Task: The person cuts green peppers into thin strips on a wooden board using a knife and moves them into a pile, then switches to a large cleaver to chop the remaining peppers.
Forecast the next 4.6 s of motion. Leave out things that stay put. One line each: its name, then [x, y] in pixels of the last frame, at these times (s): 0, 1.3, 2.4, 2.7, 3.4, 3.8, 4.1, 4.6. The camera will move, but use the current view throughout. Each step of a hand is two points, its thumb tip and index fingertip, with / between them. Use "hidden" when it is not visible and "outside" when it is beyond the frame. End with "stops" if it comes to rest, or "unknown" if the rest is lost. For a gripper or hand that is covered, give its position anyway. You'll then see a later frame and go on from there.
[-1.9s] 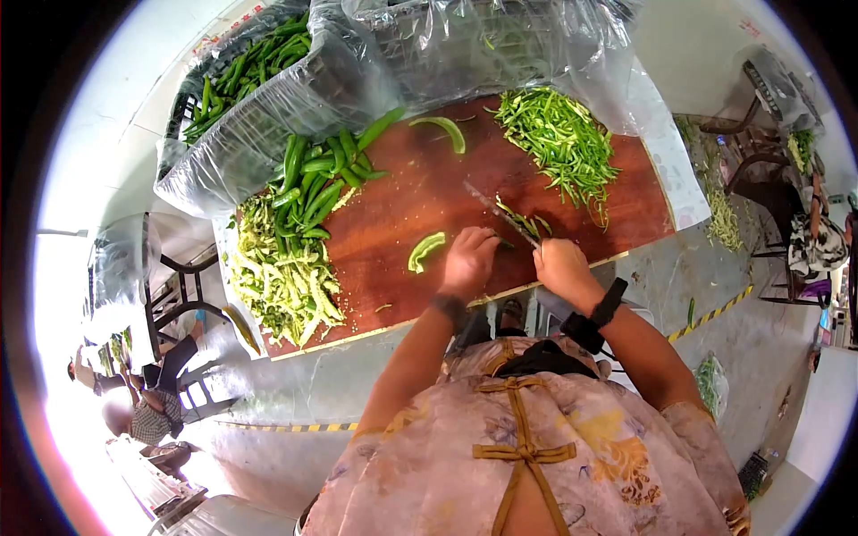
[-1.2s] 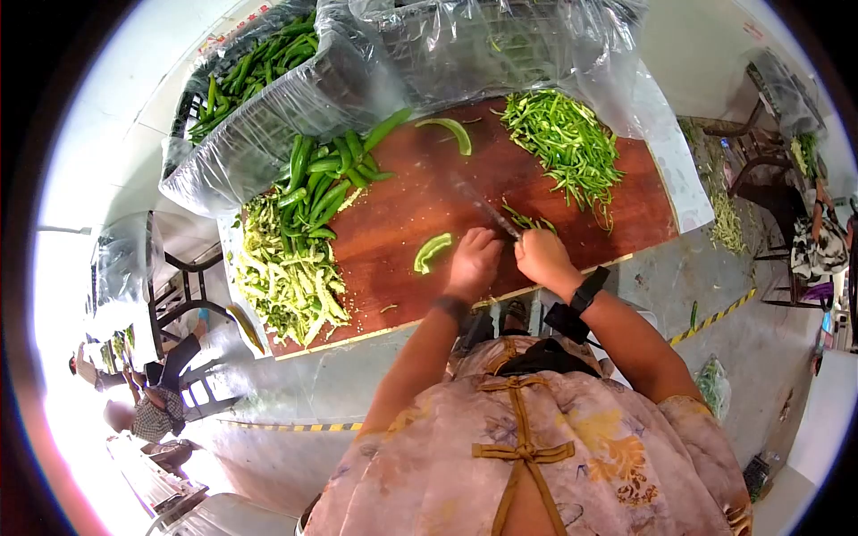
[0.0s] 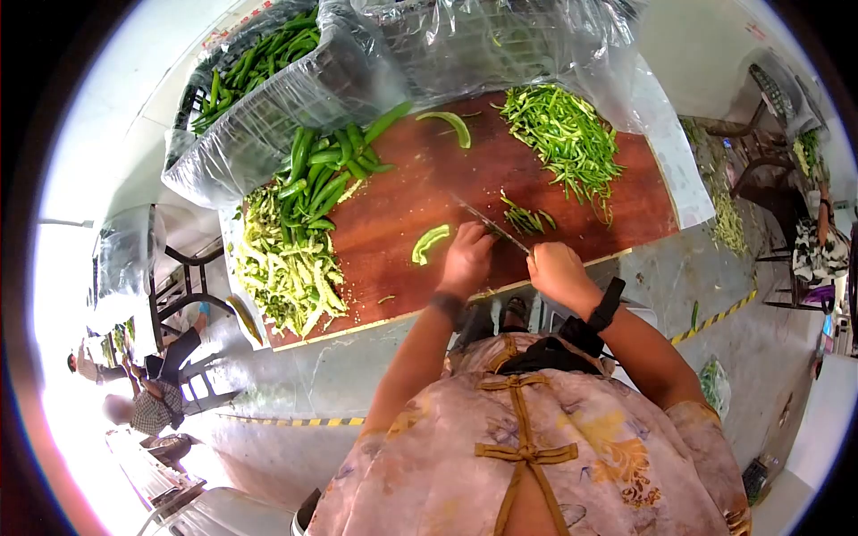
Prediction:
steel cleaver: [497, 228] [492, 232] [478, 219] [475, 222] [484, 202] [482, 219] [477, 211] [498, 227]
pale green pepper half: [428, 241] [428, 241] [428, 241] [428, 241] [428, 241] [418, 251] [432, 236] [454, 240]
left hand: [486, 244]/[495, 235] [485, 239]/[487, 236] [482, 240]/[485, 239] [486, 244]/[485, 243] [485, 242]/[486, 239] [463, 241]/[463, 233] [430, 244]/[421, 225] [426, 233]/[426, 215]
right hand: [528, 257]/[540, 262] [530, 260]/[539, 264] [510, 246]/[523, 251] [507, 245]/[518, 252] [505, 235]/[518, 243] [511, 250]/[524, 257] [503, 242]/[518, 248] [530, 257]/[541, 262]

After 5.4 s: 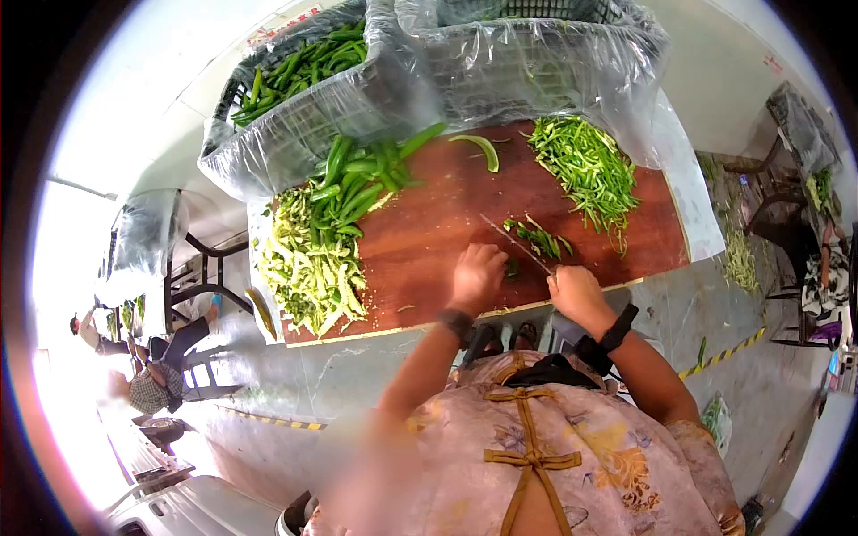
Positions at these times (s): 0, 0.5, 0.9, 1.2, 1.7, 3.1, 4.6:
steel cleaver: [521, 248] [515, 262] [507, 259] [503, 242] [511, 258] [508, 236] [504, 251]
right hand: [548, 278]/[559, 281] [549, 289]/[558, 290] [544, 278]/[551, 283] [528, 255]/[537, 260] [547, 278]/[554, 281] [530, 262]/[539, 269] [529, 275]/[538, 281]

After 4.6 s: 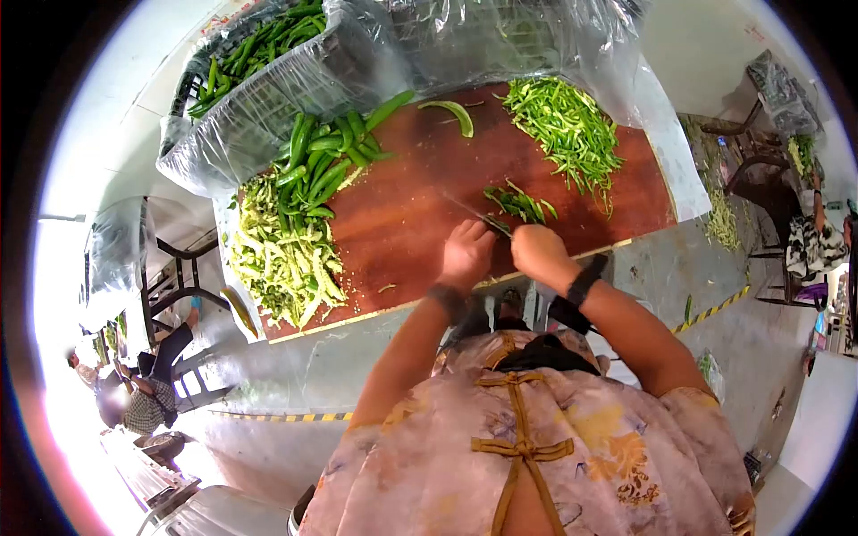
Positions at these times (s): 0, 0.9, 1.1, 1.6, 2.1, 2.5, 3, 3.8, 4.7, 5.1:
steel cleaver: [485, 218] [495, 236] [491, 230] [476, 197] [488, 231] [477, 198] [485, 230] [486, 234] [486, 227] [479, 234]
pale green pepper half: [497, 226] [484, 227] [486, 230] [489, 235] [485, 230] [487, 232] [487, 234] [487, 237] [477, 237] [478, 235]
left hand: [490, 243]/[492, 240] [477, 243]/[484, 238] [478, 240]/[484, 233] [478, 241]/[483, 231] [479, 244]/[483, 238] [476, 242]/[482, 233] [476, 240]/[480, 235] [471, 244]/[479, 239] [466, 243]/[471, 234] [465, 245]/[468, 240]
right hand: [514, 242]/[524, 248] [537, 263]/[542, 265] [533, 259]/[538, 262] [505, 228]/[517, 235] [524, 262]/[533, 265] [499, 228]/[511, 235] [523, 262]/[529, 266] [526, 264]/[530, 268] [519, 256]/[528, 259] [518, 261]/[527, 263]

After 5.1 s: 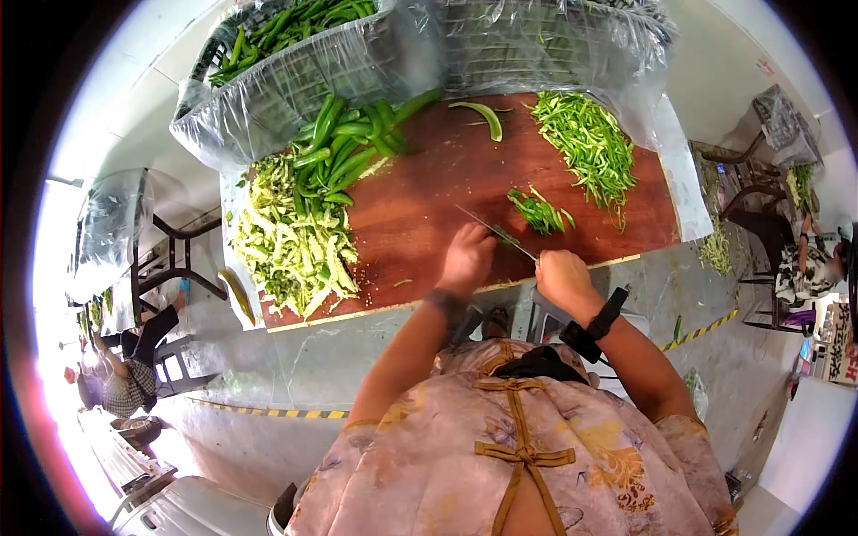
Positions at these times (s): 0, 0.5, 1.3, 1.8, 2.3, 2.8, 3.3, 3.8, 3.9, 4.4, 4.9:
steel cleaver: [503, 236] [499, 200] [495, 206] [497, 230] [505, 221] [489, 219] [507, 207] [500, 206] [511, 206] [490, 224] [491, 229]
right hand: [539, 266]/[547, 268] [523, 230]/[531, 237] [516, 235]/[527, 245] [525, 263]/[537, 269] [525, 254]/[537, 260] [514, 255]/[525, 261] [530, 245]/[539, 254] [520, 240]/[530, 248] [529, 244]/[539, 251] [517, 257]/[526, 264] [517, 260]/[528, 268]

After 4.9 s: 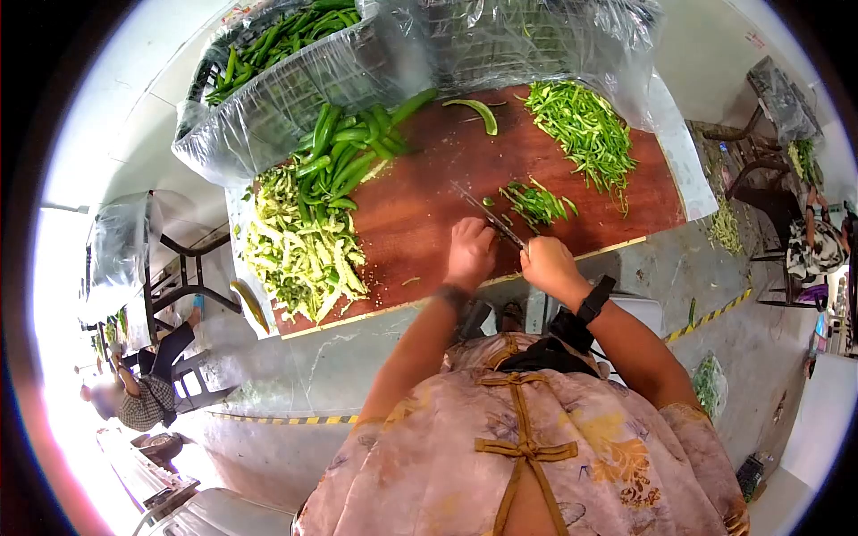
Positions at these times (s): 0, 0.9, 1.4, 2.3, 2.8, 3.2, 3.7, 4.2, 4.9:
steel cleaver: [493, 221] [514, 265] [538, 182] [574, 190] [591, 235] [588, 226] [587, 226] [537, 230] [540, 234]
curved green pepper half: [481, 109] [481, 109] [481, 109] [481, 109] [458, 132] [494, 199] [506, 221] [518, 231] [537, 238]
small bunch of green pepper strips: [538, 204] [538, 204] [559, 171] hidden hidden hidden hidden hidden hidden
left hand: [492, 238]/[493, 233] [451, 251]/[452, 241] [446, 255]/[446, 242] [478, 165]/[481, 148] [491, 142]/[494, 124] [500, 172]/[502, 152] [490, 208]/[494, 195] [508, 235]/[516, 225] [518, 243]/[524, 234]
right hand: [521, 251]/[533, 257] [542, 292]/[541, 264] [561, 212]/[566, 189] [596, 220]/[594, 219] [605, 265]/[606, 250] [600, 251]/[601, 238] [599, 253]/[601, 239] [560, 258]/[560, 248] [567, 265]/[570, 260]

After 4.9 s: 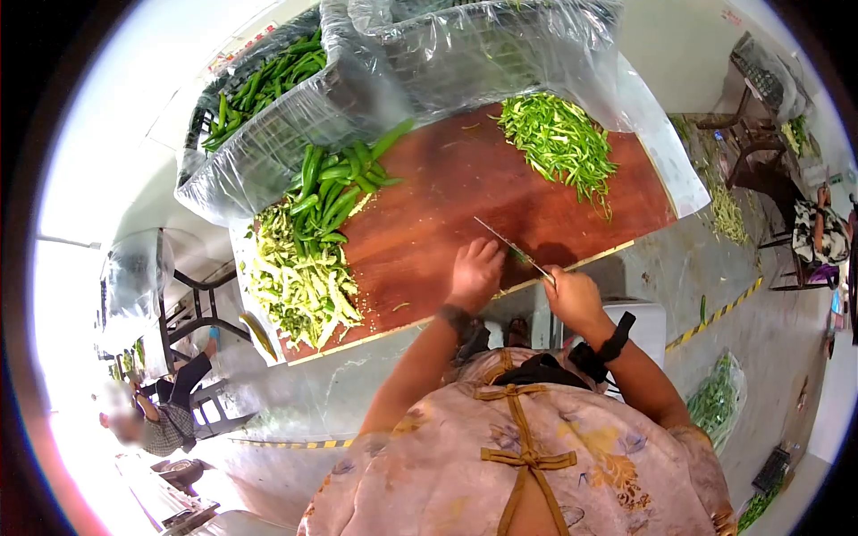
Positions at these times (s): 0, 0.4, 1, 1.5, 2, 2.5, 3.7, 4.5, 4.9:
steel cleaver: [517, 251] [517, 256] [516, 256] [495, 239] [516, 258] [511, 254] [499, 238] [506, 261] [500, 257]
curved green pepper half: [516, 255] [514, 256] [513, 255] [502, 246] [510, 255] [513, 255] [503, 244] [499, 255] [494, 253]
right hand: [547, 279]/[551, 274] [546, 284]/[547, 272] [548, 285]/[551, 276] [526, 264]/[534, 264] [549, 288]/[557, 286] [552, 288]/[553, 289] [530, 262]/[539, 268] [543, 287]/[551, 281] [538, 280]/[546, 275]

